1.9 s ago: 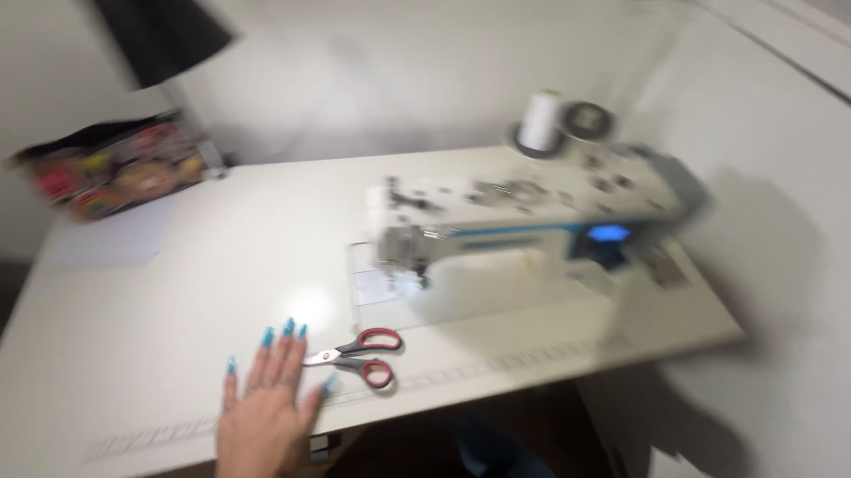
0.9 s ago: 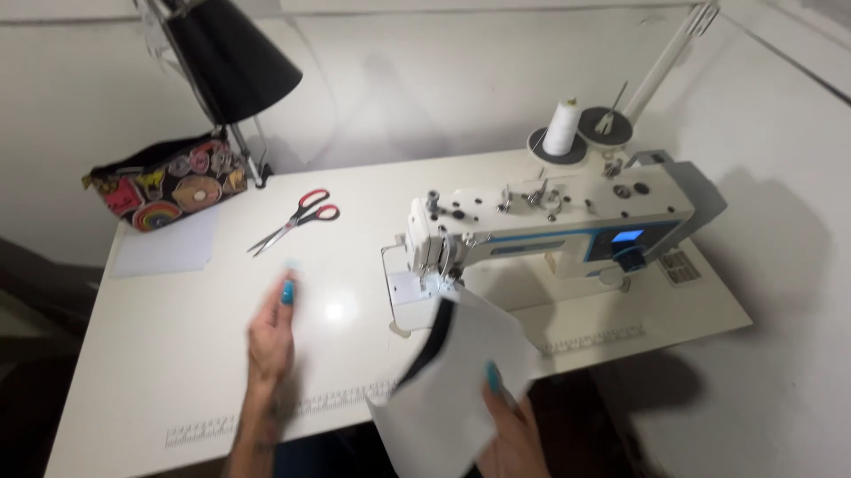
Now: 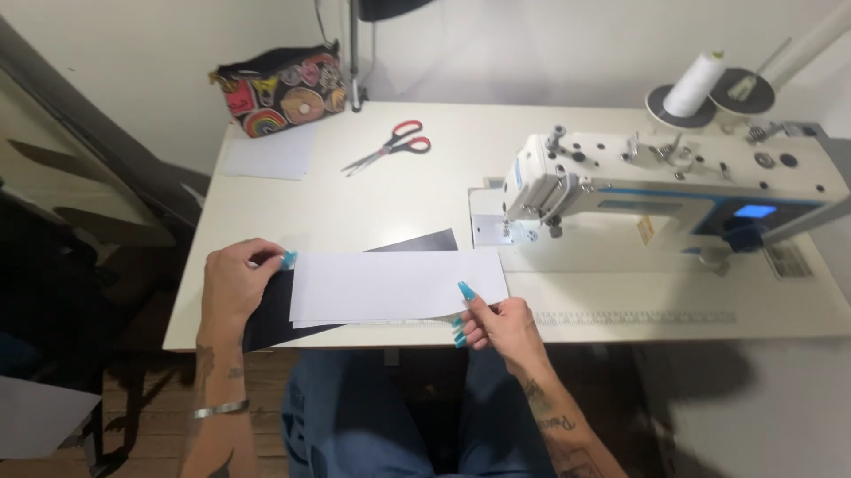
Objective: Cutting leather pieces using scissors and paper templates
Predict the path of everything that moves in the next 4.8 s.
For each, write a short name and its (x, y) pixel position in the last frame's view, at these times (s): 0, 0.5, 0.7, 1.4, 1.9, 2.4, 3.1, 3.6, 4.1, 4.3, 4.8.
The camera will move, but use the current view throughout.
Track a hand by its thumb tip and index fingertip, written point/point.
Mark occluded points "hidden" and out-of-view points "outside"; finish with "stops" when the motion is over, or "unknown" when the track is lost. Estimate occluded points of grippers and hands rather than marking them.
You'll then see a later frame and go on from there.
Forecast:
black leather strip: (332, 295) (308, 314) (308, 314) (401, 289) (410, 288) (396, 270) stops
white rectangular paper template: (396, 291) (426, 306) (436, 324) (750, 400) (655, 408) (518, 364) (604, 304) (670, 367) (502, 324) (440, 310) (428, 293)
white rectangular paper template: (396, 285) (434, 305) (439, 328) (747, 407) (649, 422) (476, 391) (293, 236) (292, 227) (275, 141) (292, 173) (290, 186)
left hand: (285, 263)/(285, 253) (407, 360)/(405, 303) (377, 366)/(390, 318) (376, 266)/(335, 255) (432, 307)/(433, 258) (394, 362)/(391, 364) (290, 217)/(304, 164) (265, 215)/(272, 190) (256, 136)/(255, 109) (246, 190)/(238, 154) (357, 341)/(396, 316)
right hand: (463, 292)/(462, 318) (489, 354)/(518, 292) (534, 365)/(502, 327) (814, 426)/(805, 414) (731, 421)/(681, 394) (629, 301)/(625, 350) (674, 335)/(703, 340) (713, 352)/(690, 348) (563, 319)/(559, 284) (536, 303)/(509, 282) (540, 297)/(517, 287)

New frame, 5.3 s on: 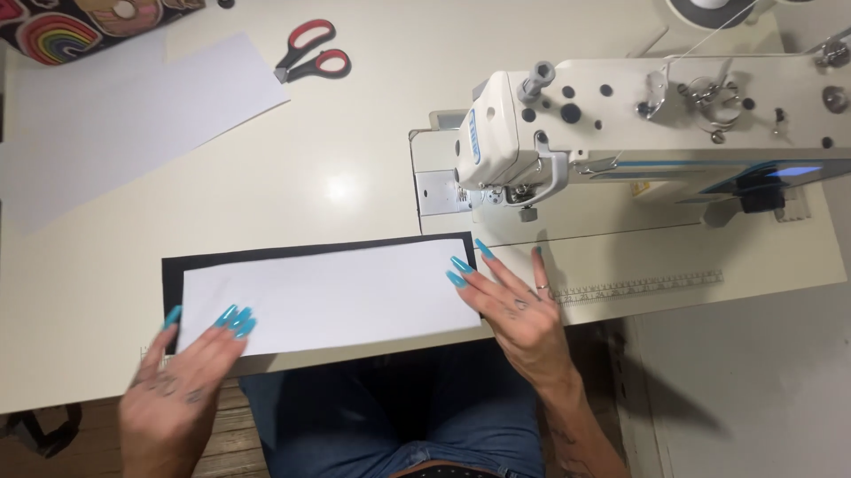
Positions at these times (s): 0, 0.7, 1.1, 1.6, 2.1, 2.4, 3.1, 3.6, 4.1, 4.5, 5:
black leather strip: (316, 250) (316, 250) (316, 250) (316, 250) (316, 250) (316, 250) (316, 250) (178, 291) stops
white rectangular paper template: (330, 297) (334, 309) (335, 306) (333, 300) (332, 299) (331, 298) (331, 288) (332, 277) (333, 263) stops
left hand: (223, 361)/(237, 340) (233, 276)/(201, 266) (234, 271)/(203, 265) (236, 258)/(211, 265) (237, 254)/(209, 272) (237, 252)/(213, 270) (210, 253)/(177, 248) (388, 327)/(408, 279) (389, 312)/(409, 267) (382, 312)/(407, 270) (383, 316)/(404, 274)
right hand: (477, 304)/(460, 291) (464, 276)/(501, 263) (466, 270)/(507, 262) (467, 268)/(504, 262) (467, 268)/(501, 254) (478, 291)/(492, 270) (465, 324)/(469, 299) (466, 335)/(466, 287) (482, 314)/(477, 267) (510, 260)/(501, 205) (513, 254)/(509, 203)

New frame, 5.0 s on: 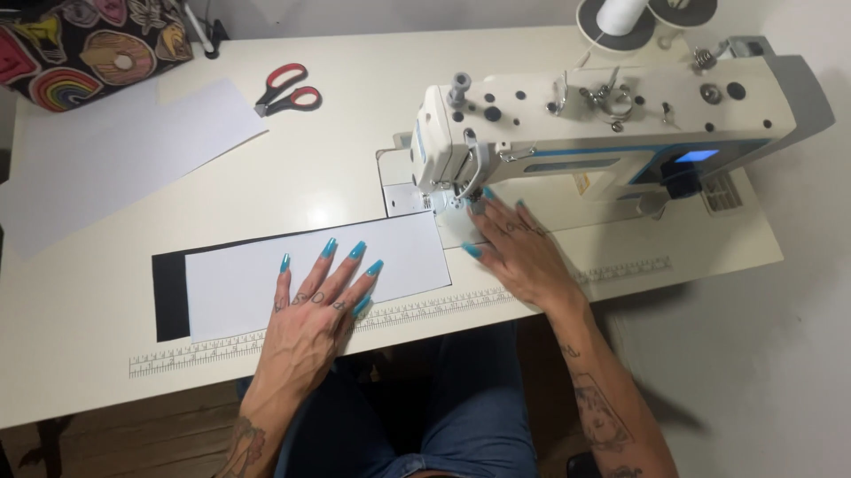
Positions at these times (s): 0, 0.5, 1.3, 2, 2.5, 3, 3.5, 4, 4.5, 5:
left hand: (359, 305)/(375, 266) (355, 307)/(372, 267) (360, 306)/(364, 269) (399, 260)/(413, 267) (320, 139)/(322, 146) (251, 229)/(208, 194) (363, 296)/(364, 242) stops
right hand: (471, 242)/(467, 201) (445, 313)/(434, 281) (456, 245)/(471, 244) (442, 344)/(457, 341) (460, 336)/(464, 323) (460, 289)/(469, 263) (442, 307)/(439, 267) stops

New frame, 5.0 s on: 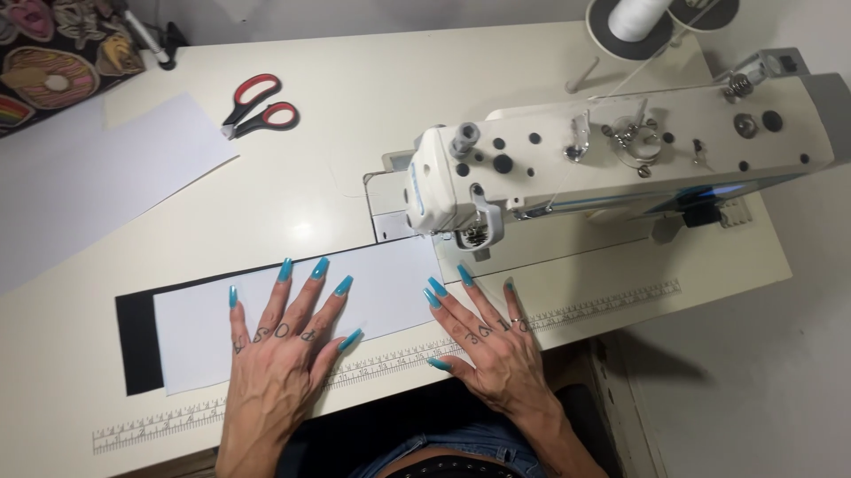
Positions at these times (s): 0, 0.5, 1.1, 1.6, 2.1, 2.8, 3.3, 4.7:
black leather strip: (140, 343) (137, 342) (134, 338) (129, 341) (125, 351) (129, 350) (117, 315) (114, 238)
white rectangular paper template: (300, 313) (299, 311) (297, 305) (290, 308) (292, 314) (294, 315) (289, 282) (260, 216)
left hand: (345, 342)/(343, 285) (347, 339)/(343, 281) (345, 341)/(340, 286) (342, 352)/(340, 302) (342, 364)/(335, 313) (344, 357)/(336, 309) (334, 324)/(328, 278) (308, 254)/(309, 216)
right hand: (436, 362)/(433, 305) (433, 358)/(431, 302) (431, 364)/(433, 304) (425, 368)/(425, 316) (429, 377)/(426, 328) (429, 376)/(427, 321) (429, 367)/(426, 311) (424, 365)/(423, 306)

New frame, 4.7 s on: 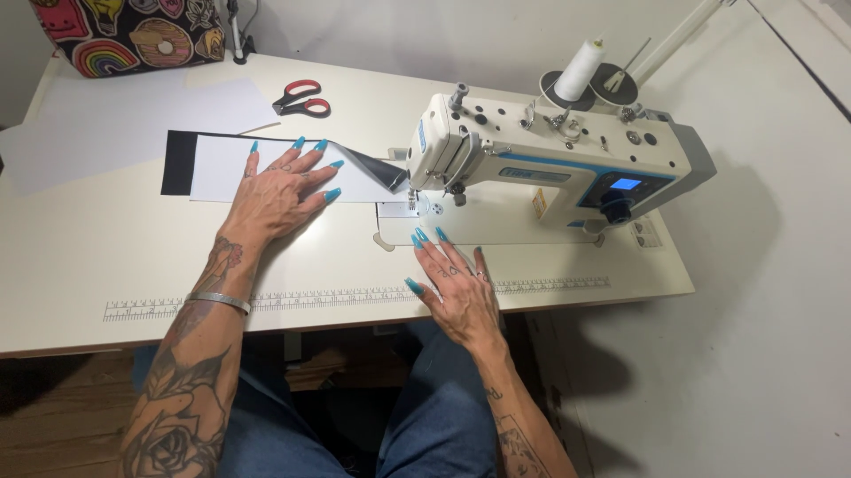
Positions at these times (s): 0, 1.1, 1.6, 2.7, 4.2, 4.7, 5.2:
red and black scissors: (281, 108) (281, 108) (281, 108) (281, 108) (314, 186) (392, 277) (378, 254)
black leather strip: (178, 163) (179, 144) (174, 233) (351, 237) (313, 241) (314, 244) (291, 278)
white rectangular paper template: (295, 171) (290, 159) (265, 209) (373, 264) (333, 281) (338, 279) (340, 279)
left hand: (335, 189)/(339, 168) (371, 161)/(390, 144) (382, 160)/(369, 170) (359, 261)/(345, 285) (305, 270)/(307, 294) (309, 277)/(301, 295) (316, 272)/(318, 268)
right hand: (413, 285)/(415, 247) (397, 295)/(415, 242) (400, 297)/(421, 241) (417, 317)/(411, 284) (365, 202)/(377, 198) (394, 302)/(422, 315) (372, 273)/(396, 290)

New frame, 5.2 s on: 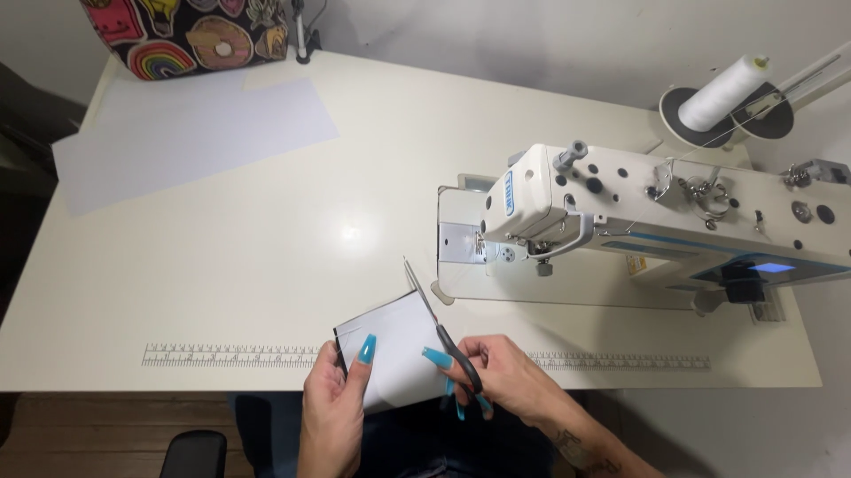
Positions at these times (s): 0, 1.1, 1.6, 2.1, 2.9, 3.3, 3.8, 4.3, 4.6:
red and black scissors: (440, 329) (565, 312) stops
black leather strip: (339, 348) (441, 344) (432, 432) (445, 465) outside outside outside outside outside
white rectangular paper template: (394, 353) (441, 392) outside outside outside outside outside outside outside
left hand: (367, 346)/(370, 334) (421, 379)/(419, 380) (375, 447)/(384, 451) outside outside outside outside outside/(407, 453) outside
right hand: (432, 360)/(458, 382) (477, 380)/(489, 397) (455, 466)/outside outside outside outside outside outside outside

